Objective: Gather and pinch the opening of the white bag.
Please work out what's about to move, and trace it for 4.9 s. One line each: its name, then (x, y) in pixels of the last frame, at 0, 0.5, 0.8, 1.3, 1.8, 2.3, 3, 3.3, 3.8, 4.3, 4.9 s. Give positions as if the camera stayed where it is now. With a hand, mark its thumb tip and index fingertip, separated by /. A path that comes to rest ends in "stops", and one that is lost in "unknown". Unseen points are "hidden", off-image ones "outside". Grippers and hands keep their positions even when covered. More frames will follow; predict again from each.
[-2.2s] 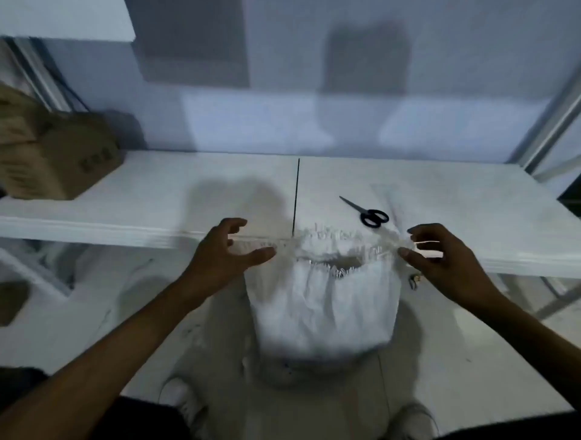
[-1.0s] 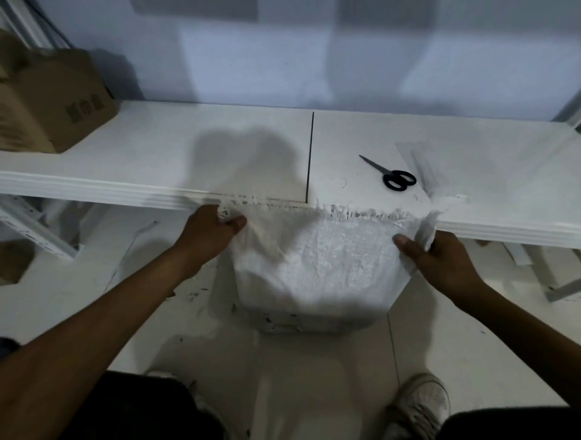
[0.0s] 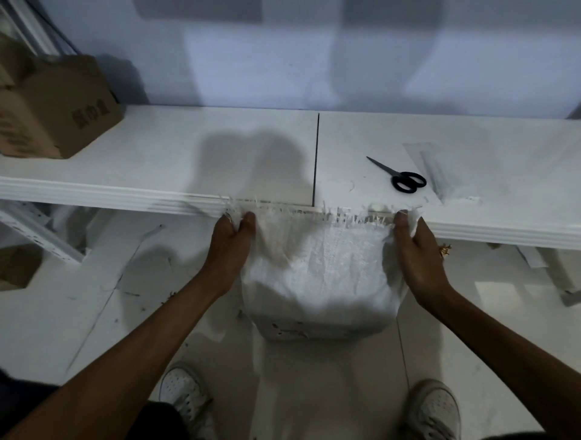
white woven bag: (322, 272) (322, 276) (321, 276) (322, 276) (319, 280) (318, 285) (316, 289) (318, 290) (317, 298) (313, 303) (307, 292)
left hand: (249, 212)/(257, 219) (290, 236)/(281, 227) (284, 226)/(284, 226) (287, 218)/(293, 220) (318, 233)/(312, 230) (310, 224)/(314, 223) (317, 222)/(329, 223) (314, 221)/(325, 220) (341, 242)/(341, 233) (339, 238)/(326, 237) (331, 228)/(321, 223)
right hand: (401, 212)/(387, 221) (358, 245)/(371, 228) (361, 234)/(364, 238) (363, 233)/(356, 218) (339, 230)/(336, 227) (330, 236)/(326, 226) (325, 243)/(316, 228) (333, 218)/(325, 221) (342, 226)/(326, 228) (360, 225)/(328, 224) (293, 277)/(330, 233)

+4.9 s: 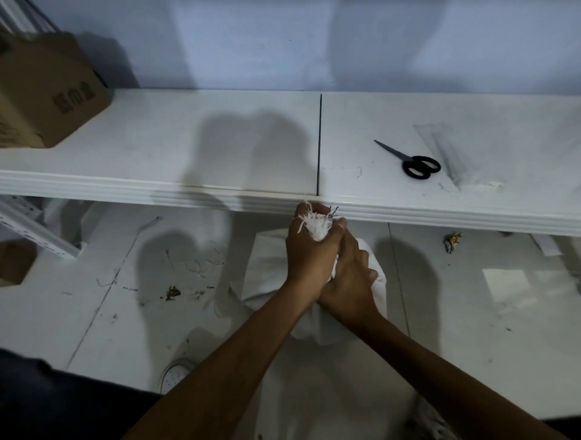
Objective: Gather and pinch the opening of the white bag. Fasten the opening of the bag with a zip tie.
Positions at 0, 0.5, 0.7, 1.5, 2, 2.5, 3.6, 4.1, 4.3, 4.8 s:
white woven bag: (313, 290) (306, 285) (311, 290) (305, 292) (323, 288) (328, 287) (347, 284) (350, 287) (341, 299) (332, 303)
left hand: (338, 219)/(327, 214) (343, 220)/(346, 214) (353, 214)/(343, 195) (352, 193)/(342, 190) (337, 291)/(318, 237) (340, 300)/(318, 234) (375, 176)/(365, 178) (364, 267)/(358, 223) (387, 269)/(375, 246) (365, 215)/(356, 238)
right hand: (297, 272)/(336, 224) (310, 263)/(323, 240) (310, 257)/(322, 232) (308, 252)/(315, 246) (322, 232)/(327, 226) (311, 229)/(327, 217) (344, 244)/(347, 247) (339, 231)/(346, 226) (330, 251)/(348, 243) (320, 253)/(321, 241)

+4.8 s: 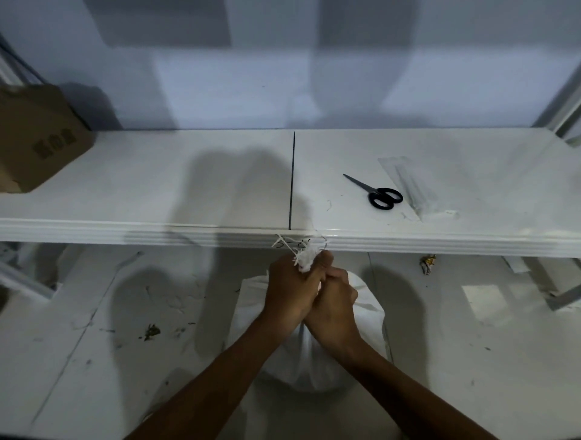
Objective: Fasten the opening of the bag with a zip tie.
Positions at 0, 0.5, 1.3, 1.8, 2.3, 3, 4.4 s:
white woven bag: (305, 336) (291, 322) (328, 305) (334, 313) (327, 318) (315, 321) (305, 324)
clear packet of zip ties: (414, 189) (414, 189) (414, 189) (417, 187) (414, 182) (411, 176) (408, 177)
left hand: (330, 249)/(326, 269) (287, 233)/(291, 262) (327, 240)/(307, 246) (327, 248)/(313, 256) (319, 256)/(310, 268) (306, 264)/(297, 280) (313, 240)/(297, 246)
right hand: (292, 287)/(295, 274) (314, 277)/(315, 261) (443, 218)/(440, 217) (429, 197)/(436, 200) (421, 196)/(426, 198) (423, 194)/(421, 197) (486, 182)/(485, 191)

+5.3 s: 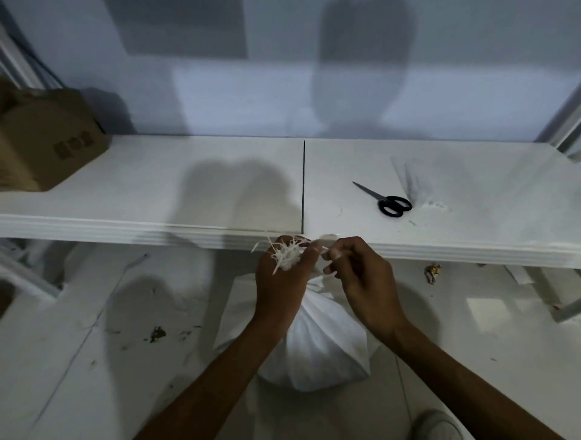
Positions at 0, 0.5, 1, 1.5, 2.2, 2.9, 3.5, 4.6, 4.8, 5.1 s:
white woven bag: (301, 331) (301, 334) (299, 338) (288, 341) (286, 339) (285, 338) (285, 343) (292, 340) (295, 339) (297, 347)
white zip tie: (320, 246) (318, 255) (305, 278) (297, 279) (302, 277) (299, 297) (293, 311) (304, 278) (306, 272) (309, 274)
left hand: (317, 244)/(316, 249) (304, 245)/(297, 252) (294, 246)/(296, 264) (289, 271)/(297, 259) (301, 261)/(305, 273) (298, 249)/(297, 266) (284, 255)/(290, 260) (298, 243)/(302, 260) (298, 236)/(306, 257) (299, 237)/(315, 253)
right hand: (335, 250)/(331, 251) (336, 255)/(332, 261) (313, 291)/(318, 296) (305, 295)/(298, 296) (302, 296)/(295, 298) (299, 299)/(304, 305) (293, 315)/(292, 318) (286, 309)/(301, 288) (286, 305)/(302, 279) (285, 307)/(303, 286)

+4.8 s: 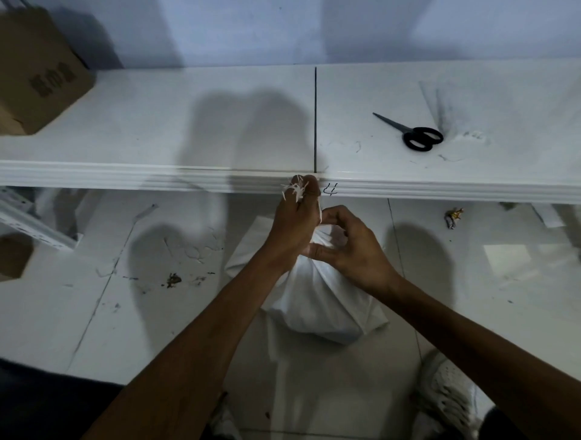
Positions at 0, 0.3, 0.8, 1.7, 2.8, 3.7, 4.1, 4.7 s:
white woven bag: (309, 283) (311, 291) (303, 272) (308, 280) (315, 283) (306, 279) (305, 289) (309, 284)
white zip tie: (320, 214) (324, 216) (307, 208) (309, 213) (325, 224) (319, 228) stops
left hand: (310, 174)/(320, 197) (312, 175)/(330, 194) (286, 167)/(307, 188) (289, 174)/(308, 196) (265, 176)/(302, 174) (313, 232)/(312, 219) (315, 236)/(315, 226) (317, 237)/(314, 224)
right hand: (299, 249)/(316, 222) (298, 250)/(317, 230) (312, 235)/(318, 230) (299, 242)/(314, 233) (306, 235)/(330, 261) (322, 227)/(326, 246) (323, 230)/(331, 255) (327, 232)/(316, 230)

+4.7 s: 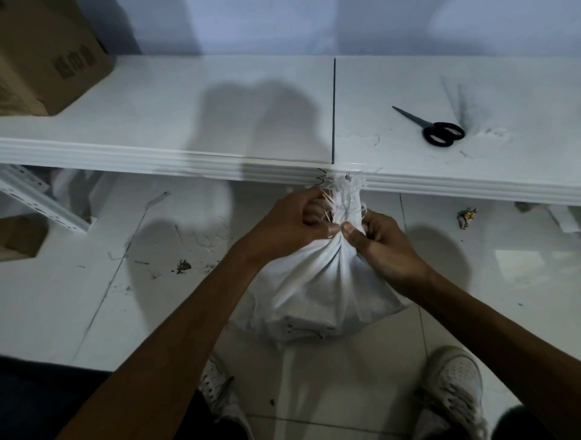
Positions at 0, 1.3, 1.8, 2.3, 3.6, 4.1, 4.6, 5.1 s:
white woven bag: (322, 274) (322, 287) (326, 291) (332, 299) (335, 292) (337, 289) (335, 287) (333, 285)
white zip tie: (338, 222) (334, 238) (336, 248) hidden (346, 245) (350, 248) (354, 250) (352, 254)
left hand: (333, 228)/(330, 215) (329, 240)/(328, 234) (336, 256)/(329, 251) (345, 265)/(351, 265) (340, 260)/(335, 262) (339, 261)/(350, 256) (341, 258)/(346, 250) (339, 256)/(338, 252)
right hand: (343, 223)/(332, 221) (333, 241)/(321, 238) (337, 239)/(336, 242) (336, 250)/(336, 252) (353, 245)/(362, 247) (348, 243)/(342, 250) (356, 226)/(347, 239) (360, 244)/(350, 252)

